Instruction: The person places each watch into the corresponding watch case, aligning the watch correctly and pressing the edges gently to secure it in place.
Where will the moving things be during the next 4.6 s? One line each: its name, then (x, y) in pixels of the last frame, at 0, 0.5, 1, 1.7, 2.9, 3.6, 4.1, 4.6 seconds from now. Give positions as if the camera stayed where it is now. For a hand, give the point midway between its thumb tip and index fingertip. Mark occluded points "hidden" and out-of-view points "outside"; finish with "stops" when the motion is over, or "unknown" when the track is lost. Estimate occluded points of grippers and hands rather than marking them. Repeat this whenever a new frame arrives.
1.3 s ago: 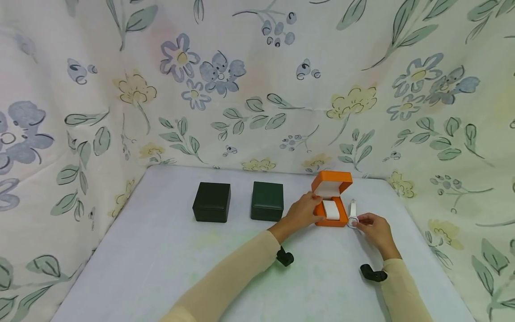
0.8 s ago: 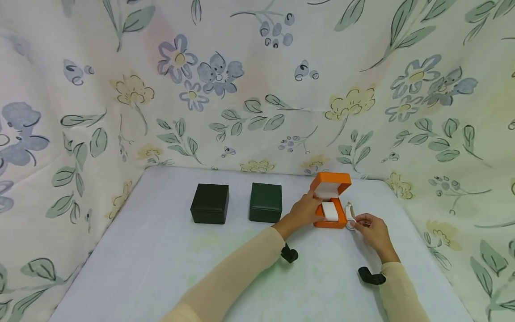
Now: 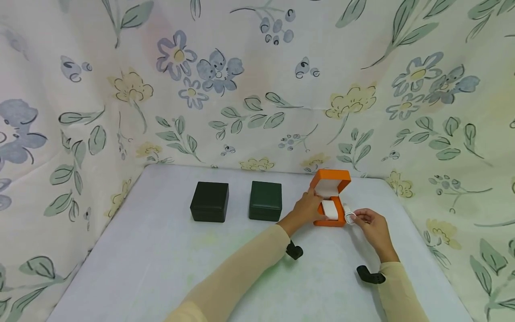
white wristwatch: (349, 216) (350, 217) (352, 214) (353, 211) (329, 206) (307, 207) (302, 207) (303, 203)
white watch cushion: (330, 209) (330, 209) (333, 208) (336, 208) (306, 210) (299, 208) (295, 207) (293, 204)
left hand: (326, 210) (326, 212) (329, 208) (335, 209) (302, 210) (295, 209) (291, 207) (290, 204)
right hand: (353, 215) (353, 215) (356, 214) (357, 212) (332, 205) (310, 206) (305, 209) (306, 204)

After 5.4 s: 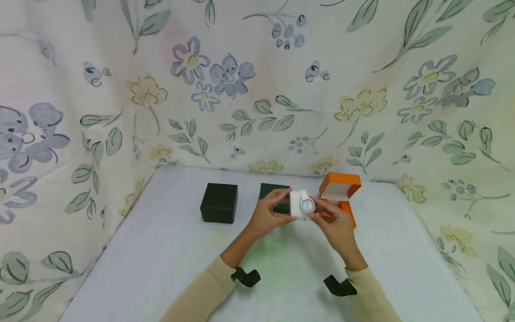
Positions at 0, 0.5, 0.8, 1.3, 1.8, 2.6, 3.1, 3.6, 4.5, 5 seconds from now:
white wristwatch: (307, 205) (304, 209) (302, 211) (302, 211) (301, 211) (301, 211) (301, 210) (302, 209) (321, 206) (329, 205)
white watch cushion: (298, 205) (296, 207) (295, 208) (296, 209) (296, 209) (295, 209) (297, 209) (299, 209) (318, 209) (328, 209)
left hand: (294, 204) (291, 207) (291, 207) (292, 209) (293, 209) (292, 210) (294, 209) (296, 209) (314, 207) (324, 206)
right hand: (311, 207) (305, 211) (304, 211) (302, 212) (302, 212) (301, 210) (302, 207) (302, 207) (325, 210) (334, 209)

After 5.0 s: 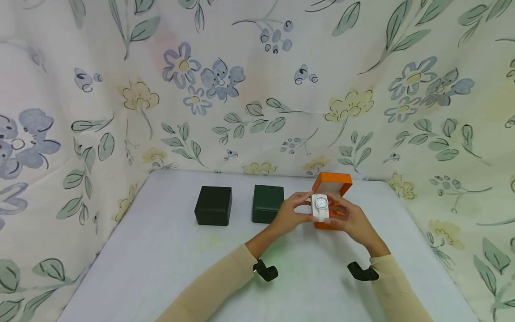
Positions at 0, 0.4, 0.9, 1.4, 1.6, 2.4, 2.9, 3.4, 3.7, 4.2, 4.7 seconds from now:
white wristwatch: (321, 204) (328, 203) (332, 203) (333, 203) (333, 204) (332, 209) stops
white watch cushion: (319, 207) (326, 206) (329, 207) (331, 207) (332, 208) (331, 212) stops
left hand: (316, 205) (322, 203) (325, 205) (327, 206) (327, 206) (329, 208) (321, 203) (319, 209) stops
right hand: (326, 207) (332, 205) (335, 207) (336, 208) (337, 209) (336, 211) (357, 192) (350, 165) (337, 169) (335, 178) (337, 184)

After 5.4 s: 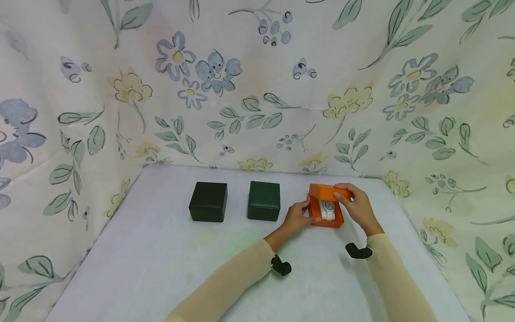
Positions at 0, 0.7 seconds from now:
right hand: (335, 190) (334, 204)

